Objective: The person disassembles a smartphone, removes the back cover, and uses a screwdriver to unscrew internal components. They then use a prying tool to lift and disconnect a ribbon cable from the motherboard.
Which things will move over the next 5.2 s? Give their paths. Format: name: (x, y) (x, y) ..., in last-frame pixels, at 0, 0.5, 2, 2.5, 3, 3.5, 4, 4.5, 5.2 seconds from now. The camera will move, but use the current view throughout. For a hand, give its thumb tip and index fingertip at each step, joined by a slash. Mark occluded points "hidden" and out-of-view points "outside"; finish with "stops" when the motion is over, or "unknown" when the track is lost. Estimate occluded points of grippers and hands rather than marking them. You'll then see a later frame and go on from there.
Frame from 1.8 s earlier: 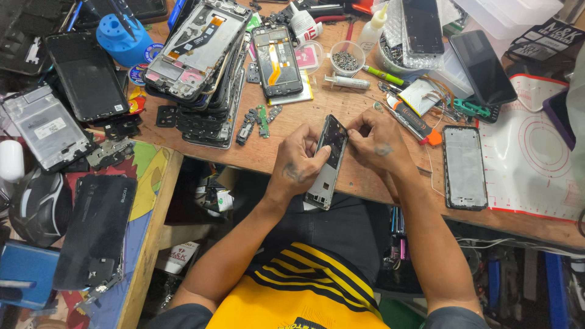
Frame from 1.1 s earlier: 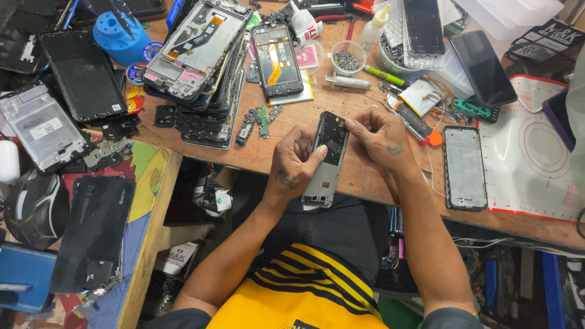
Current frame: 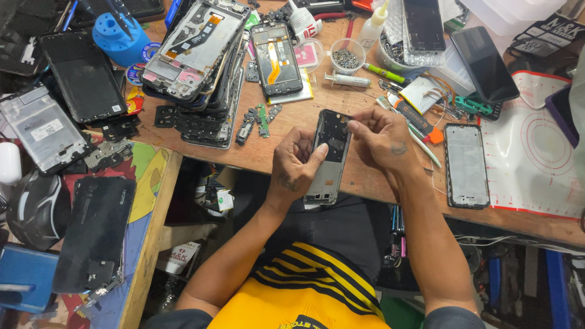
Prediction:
black and grey phone midframe: (328, 157) (325, 154) (311, 121) (335, 132) (384, 133) (371, 145) (483, 140) (469, 161) (465, 160)
left hand: (326, 146)/(319, 146) (318, 138)/(316, 136) (291, 106)/(290, 110) (323, 116)/(317, 120) (348, 141)/(346, 128) (354, 148)/(342, 128) (337, 134)/(337, 136) (337, 137)/(338, 138) (336, 143)/(336, 140)
right hand: (350, 126)/(351, 122) (367, 113)/(358, 108) (344, 185)/(341, 181) (340, 189)/(358, 144) (425, 160)/(380, 141) (409, 171)/(369, 153) (460, 182)/(484, 160) (448, 183)/(483, 167) (443, 178)/(484, 163)

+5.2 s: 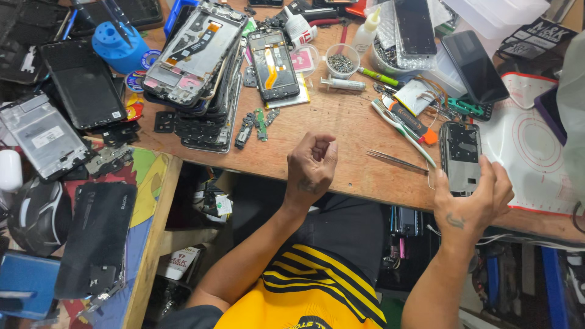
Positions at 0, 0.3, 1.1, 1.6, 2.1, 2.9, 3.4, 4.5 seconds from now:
opened phone with orange ribbon cable: (273, 65) (273, 65) (268, 65) (272, 70) (329, 131) (333, 137) stops
silver screwdriver with red cap: (399, 120) (399, 120) (399, 120) (399, 120) (399, 120) (399, 120) (401, 120) (387, 153)
left hand: (335, 143)/(334, 141) (241, 135)/(228, 131) (296, 146)/(298, 129) (296, 140)/(299, 123) (315, 143)/(309, 118) (312, 146)/(314, 128) (318, 155)/(319, 134) (340, 183)/(331, 146)
right hand: (440, 177)/(479, 162) (381, 151)/(401, 129) (286, 80)/(300, 63) (294, 76)/(297, 56) (344, 157)/(349, 143) (394, 157)/(398, 146) (411, 131)/(415, 127) (382, 151)/(392, 143)

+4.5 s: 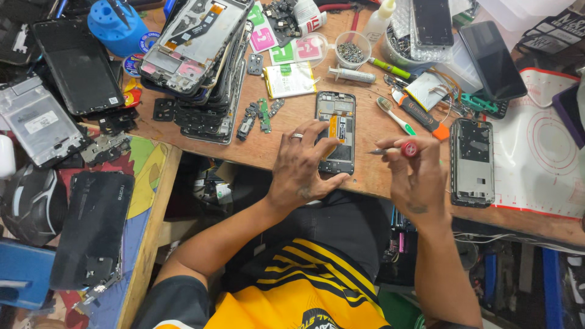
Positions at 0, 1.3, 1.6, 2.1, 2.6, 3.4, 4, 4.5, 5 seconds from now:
silver screwdriver with red cap: (395, 150) (368, 153) (370, 153) (371, 155) (372, 155) (368, 153) (367, 154) (370, 153) (371, 160)
left hand: (344, 179)/(336, 141) (344, 178)/(334, 137) (345, 178)/(335, 138) (344, 179)/(334, 139) (346, 179)/(327, 156) (351, 175)/(346, 164) (353, 176)/(346, 159) (352, 177)/(346, 158) (351, 167)/(347, 161)
right hand: (390, 147)/(401, 140) (355, 159)/(375, 130) (360, 162)/(374, 136) (362, 157)/(380, 137) (364, 157)/(380, 140) (367, 159)/(381, 138) (368, 155)/(383, 139) (375, 154)/(391, 135) (368, 160)/(383, 148)

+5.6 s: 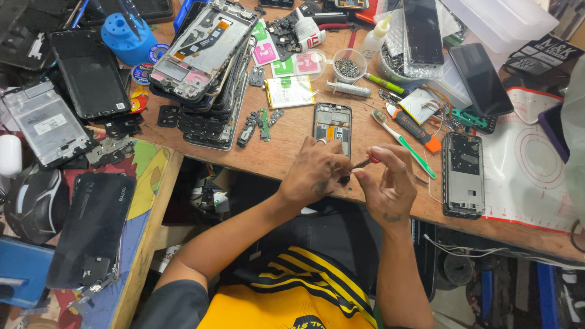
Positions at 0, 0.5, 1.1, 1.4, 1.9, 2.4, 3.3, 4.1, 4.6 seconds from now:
silver screwdriver with red cap: (365, 163) (367, 161) (370, 157) (369, 157) (377, 156) (404, 157) (389, 151) (374, 165) (369, 161)
left hand: (348, 173)/(350, 172) (347, 171)/(349, 171) (350, 175)/(349, 169) (350, 175)/(349, 169) (353, 172)/(350, 166) (354, 90)/(346, 90) (342, 179)/(337, 152) (339, 181)/(332, 167) (339, 182)/(333, 168)
right hand: (356, 173)/(375, 151) (358, 164)/(373, 148) (362, 164)/(380, 143) (372, 162)/(386, 140) (381, 156)/(401, 135) (405, 159)/(433, 147) (379, 154)/(415, 138) (367, 168)/(398, 153) (350, 169)/(381, 149)

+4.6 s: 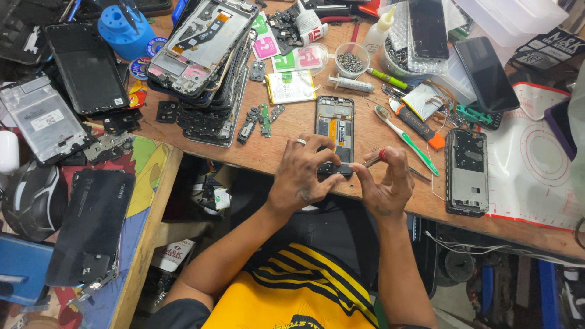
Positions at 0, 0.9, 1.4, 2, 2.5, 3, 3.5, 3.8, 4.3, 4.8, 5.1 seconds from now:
silver screwdriver with red cap: (372, 161) (376, 161) (377, 161) (374, 162) (376, 164) (379, 162) (379, 162) (380, 162) (384, 158) (408, 155) (407, 155)
left hand: (342, 182)/(335, 168) (341, 181)/(335, 167) (342, 181)/(335, 167) (340, 182)/(335, 167) (341, 181)/(334, 167) (341, 181)/(335, 167) (342, 180)/(334, 168) (342, 180)/(335, 168) (344, 181)/(335, 168) (358, 176)/(356, 171) (356, 175)/(350, 176)
right hand: (353, 169)/(385, 150) (364, 167)/(394, 146) (367, 168)/(397, 149) (356, 172)/(391, 153) (362, 167)/(394, 153) (370, 166)/(399, 150) (374, 169)/(400, 149) (369, 166)/(403, 146) (373, 166)/(413, 146) (395, 160)/(448, 143) (395, 159)/(446, 144)

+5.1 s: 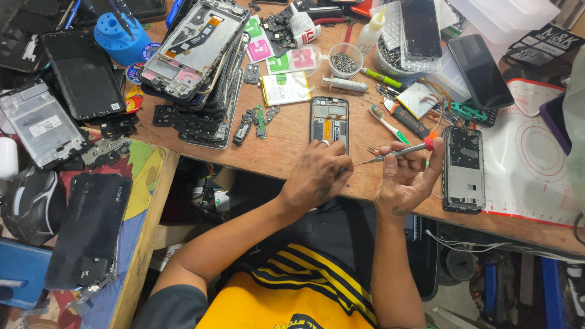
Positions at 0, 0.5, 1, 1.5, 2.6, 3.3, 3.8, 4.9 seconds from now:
silver screwdriver with red cap: (400, 152) (402, 152) (399, 152) (388, 149) (340, 152) (341, 154) (345, 152) (350, 150)
left hand: (351, 173)/(344, 174) (353, 142)/(345, 141) (344, 52)/(335, 55) (341, 121)/(341, 114) (337, 180)/(337, 145) (336, 180)/(336, 145) (337, 180)/(337, 145) (343, 179)/(337, 144)
right hand: (389, 156)/(439, 140) (389, 157)/(440, 141) (385, 157)/(435, 137) (375, 158)/(423, 136) (331, 155)/(351, 139) (333, 159)/(350, 139) (337, 159)/(358, 137) (346, 155)/(363, 133)

